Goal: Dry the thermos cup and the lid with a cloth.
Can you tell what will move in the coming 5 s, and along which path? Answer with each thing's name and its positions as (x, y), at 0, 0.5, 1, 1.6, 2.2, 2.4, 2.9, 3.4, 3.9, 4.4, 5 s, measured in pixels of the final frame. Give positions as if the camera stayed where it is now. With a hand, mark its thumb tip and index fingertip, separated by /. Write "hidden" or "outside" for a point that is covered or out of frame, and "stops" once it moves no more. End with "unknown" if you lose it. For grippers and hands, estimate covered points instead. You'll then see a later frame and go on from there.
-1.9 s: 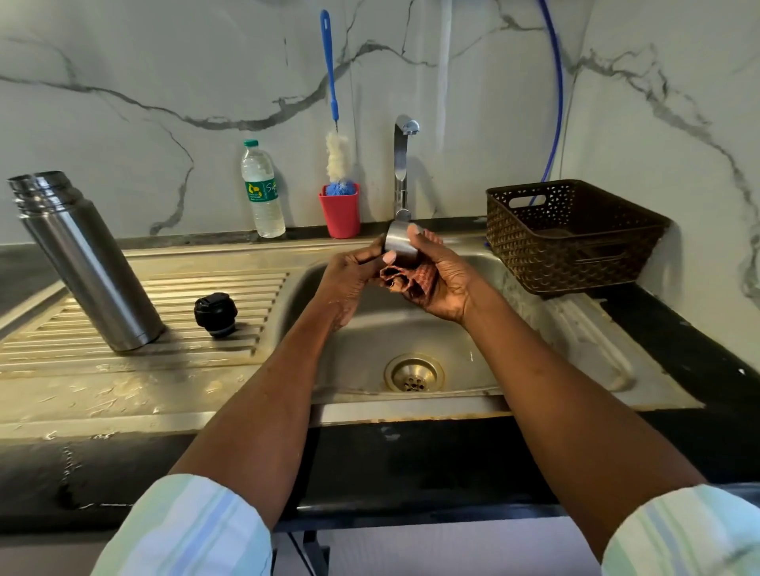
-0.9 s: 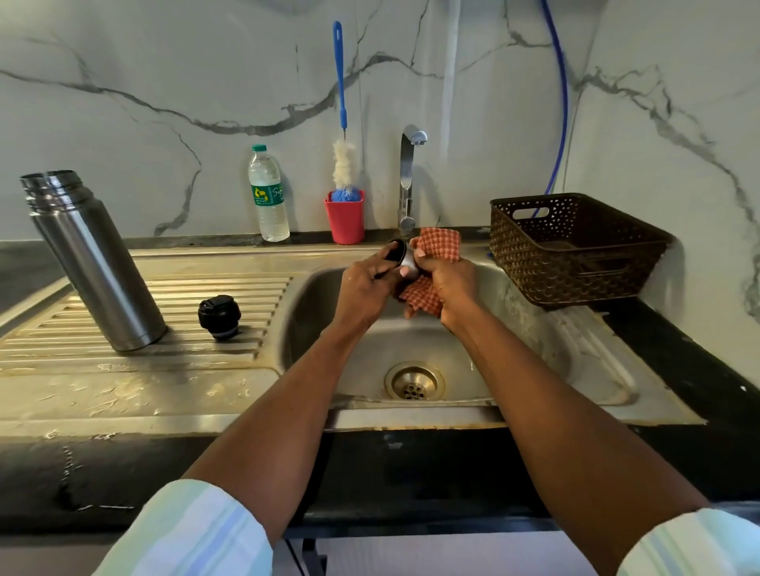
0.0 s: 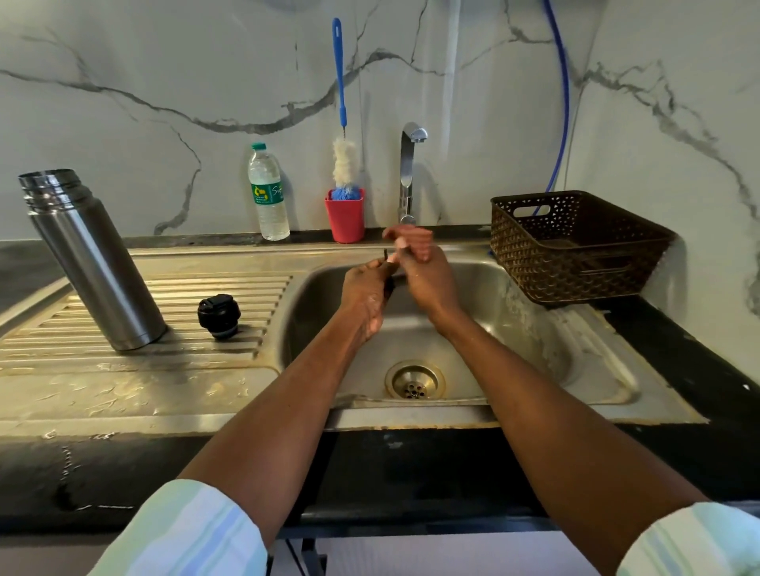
small steel thermos cup: (391, 264) (416, 259) (405, 270) (398, 265) (403, 255) (407, 266) (390, 255) (379, 256) (398, 268) (411, 268) (412, 265)
red checkered cloth: (410, 241) (435, 275) (427, 280) (423, 274) (426, 267) (434, 280) (425, 252) (409, 264) (425, 280) (430, 276) (436, 258)
left hand: (394, 264)/(401, 260) (408, 264)/(414, 259) (400, 263)/(409, 264) (390, 252)/(397, 251) (400, 256)/(407, 255) (421, 282)/(422, 278) (412, 267)/(398, 258) (396, 263)/(373, 240) (406, 277)/(392, 251) (407, 272)/(406, 265) (404, 266)/(409, 263)
right hand: (396, 245)/(394, 251) (419, 239)/(407, 250) (409, 243)/(395, 259) (398, 255)/(389, 259) (413, 242)/(399, 246) (412, 260)/(406, 263) (405, 242)/(408, 246) (396, 233)/(389, 252) (423, 237)/(400, 255) (420, 233)/(405, 253) (416, 242)/(414, 252)

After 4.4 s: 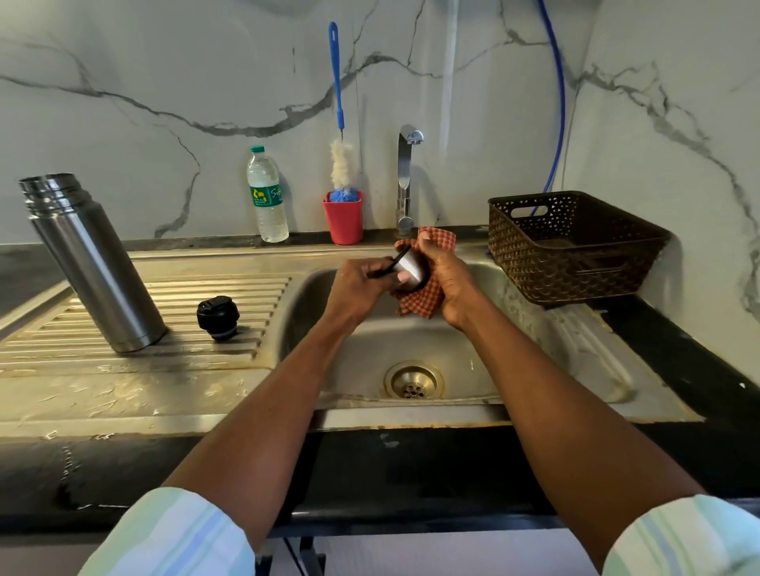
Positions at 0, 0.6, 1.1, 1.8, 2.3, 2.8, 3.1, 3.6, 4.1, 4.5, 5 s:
small steel thermos cup: (408, 268) (409, 265) (406, 271) (408, 260) (405, 263) (356, 255) (259, 265) (161, 303) (179, 324) (183, 328) (171, 346)
red checkered cloth: (427, 277) (433, 259) (440, 278) (425, 291) (432, 286) (406, 278) (329, 280) (281, 290) (287, 301) (284, 306) (292, 294)
left hand: (404, 273)/(403, 266) (401, 266)/(407, 264) (399, 286)/(400, 283) (394, 262)/(400, 262) (407, 281)/(405, 288) (350, 250)/(332, 250) (244, 258)/(229, 258) (136, 292)/(152, 306) (192, 329)/(145, 323) (185, 333)/(137, 326) (225, 318)/(216, 306)
right hand: (417, 234)/(402, 253) (412, 243)/(411, 253) (410, 265)/(410, 277) (421, 239)/(402, 261) (419, 257)/(413, 268) (395, 273)/(396, 267) (319, 271)/(314, 262) (272, 283)/(267, 274) (273, 294)/(274, 288) (269, 297)/(273, 293) (285, 272)/(280, 283)

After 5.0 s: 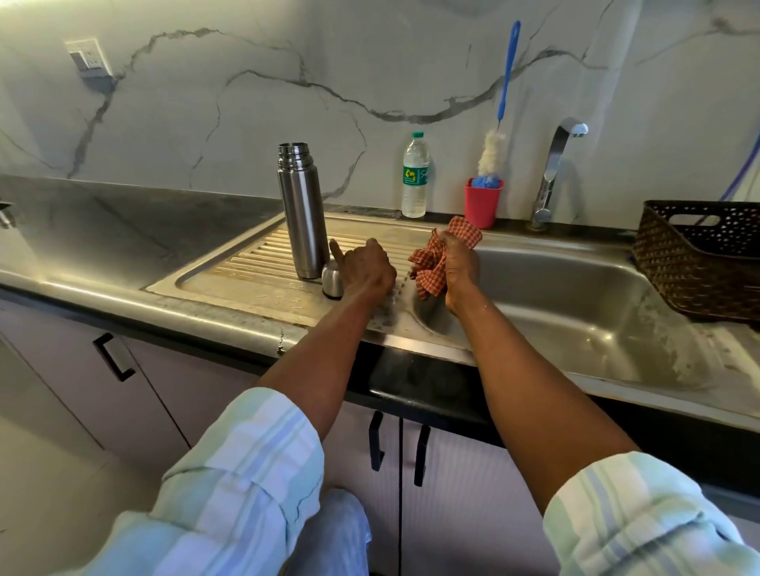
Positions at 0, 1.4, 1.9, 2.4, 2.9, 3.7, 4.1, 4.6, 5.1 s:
black thermos stopper lid: hidden (517, 266) (526, 274) (531, 267) (541, 276) (535, 273) (522, 261) (545, 271) (527, 267)
red checkered cloth: (437, 257) (529, 236) (534, 240) (550, 239) (546, 292) (540, 293) (540, 236) (549, 285) (548, 235)
left hand: (379, 267)/(373, 257) (518, 258)/(522, 257) (525, 261)/(530, 260) (528, 254)/(527, 258) (534, 268)/(541, 262) (536, 264)/(542, 253) (523, 251)/(526, 265) (538, 265)/(544, 251) (522, 253)/(533, 261)
right hand: (437, 237)/(429, 246) (524, 237)/(522, 243) (534, 237)/(525, 254) (538, 239)/(541, 246) (541, 254)/(526, 264) (535, 253)/(519, 264) (524, 240)/(535, 244) (549, 249)/(534, 260) (535, 233)/(536, 243)

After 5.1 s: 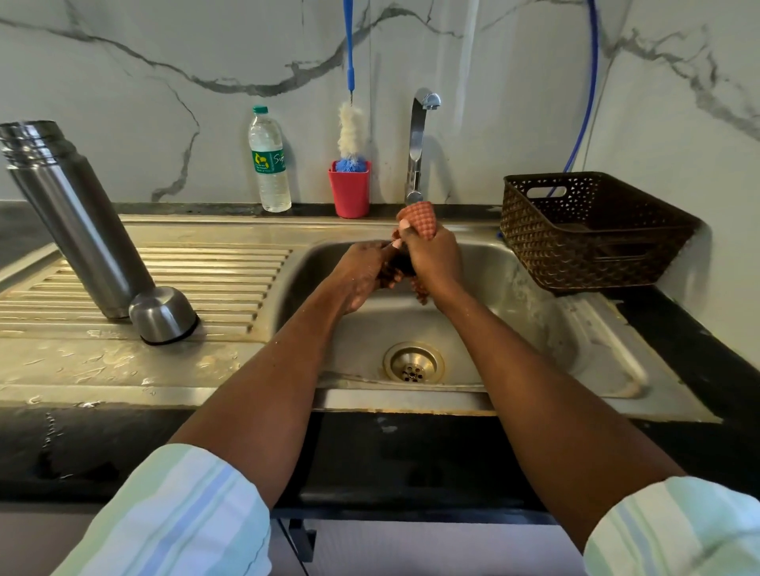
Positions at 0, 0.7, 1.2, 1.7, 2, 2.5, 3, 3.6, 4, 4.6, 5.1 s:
black thermos stopper lid: (403, 260) (406, 263) (407, 257) (417, 267) (405, 254) (418, 262) (409, 261) (408, 262) (391, 244) (390, 256) (410, 248)
red checkered cloth: (418, 223) (418, 230) (420, 226) (429, 274) (419, 222) (432, 262) (426, 261) (414, 225) (432, 255) (401, 219) (427, 215)
left hand: (394, 246)/(407, 254) (399, 245)/(403, 262) (401, 239)/(404, 262) (416, 252)/(422, 245) (407, 228)/(406, 257) (408, 251)/(414, 253) (400, 249)/(406, 256) (407, 255)/(395, 249) (402, 246)/(390, 236) (390, 238)/(398, 241) (407, 232)/(410, 233)
right hand: (404, 223)/(407, 233) (404, 234)/(408, 236) (405, 233)/(413, 231) (416, 249)/(408, 258) (409, 230)/(413, 235) (417, 243)/(411, 248) (436, 216)/(400, 244) (398, 234)/(408, 231) (445, 218)/(427, 238) (390, 220)/(393, 228) (419, 217)/(418, 219)

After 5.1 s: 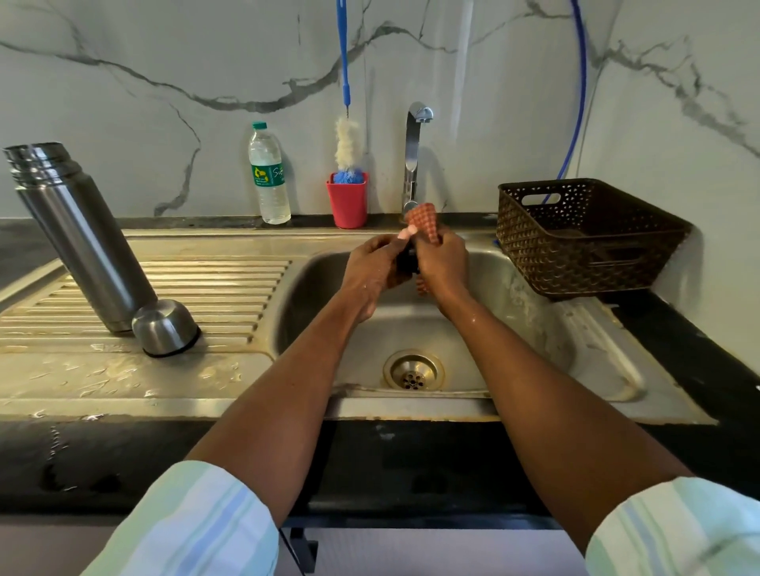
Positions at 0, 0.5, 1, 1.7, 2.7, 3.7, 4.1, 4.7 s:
black thermos stopper lid: (406, 258) (419, 263) (410, 269) (376, 260) (212, 280) (208, 284) stops
red checkered cloth: (423, 224) (434, 268) (430, 272) (430, 242) (280, 272) (453, 215) (644, 124) (619, 260)
left hand: (403, 241)/(406, 243) (421, 268)/(423, 247) (416, 267)/(410, 258) (384, 253)/(368, 251) (215, 274)/(187, 286) (394, 229)/(388, 226) (548, 261)/(538, 254) (494, 248)/(497, 247)
right hand: (415, 227)/(414, 229) (426, 247)/(415, 253) (420, 250)/(407, 260) (437, 221)/(428, 231) (286, 263)/(285, 258) (438, 228)/(438, 202) (634, 159)/(649, 136) (545, 193)/(535, 183)

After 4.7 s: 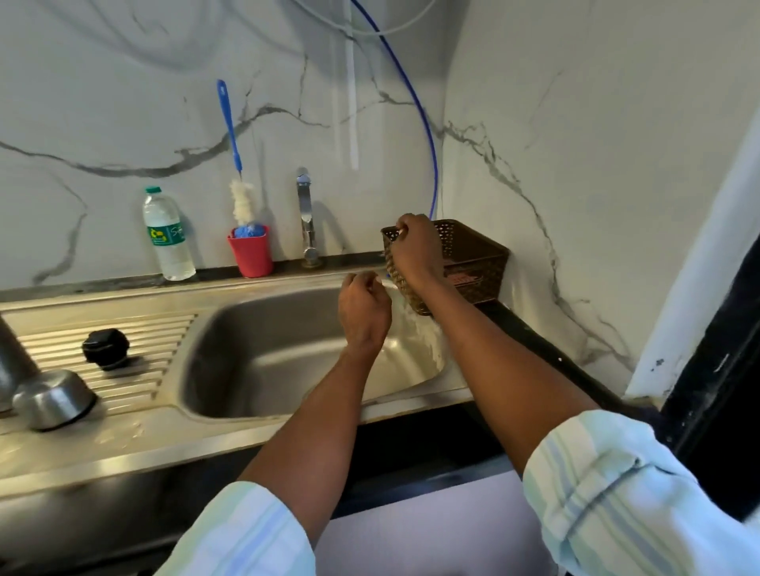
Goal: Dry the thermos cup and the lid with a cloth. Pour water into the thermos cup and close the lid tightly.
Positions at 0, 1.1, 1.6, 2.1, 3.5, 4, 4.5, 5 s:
plastic water bottle with green label: (166, 234) (166, 234) (166, 234) (166, 234) (158, 238) (195, 276) (249, 316) (259, 339)
left hand: (373, 281)/(377, 281) outside outside (104, 274)/(85, 258) (116, 269)/(121, 269) (196, 277)/(165, 274) (268, 314)/(255, 302) (280, 343)/(268, 315)
right hand: (404, 236)/(397, 229) (120, 325)/(113, 297) (94, 344)/(99, 328) (154, 272)/(155, 264) (144, 254)/(176, 234) (178, 292)/(204, 275) (285, 317)/(274, 311) (259, 273)/(288, 292)

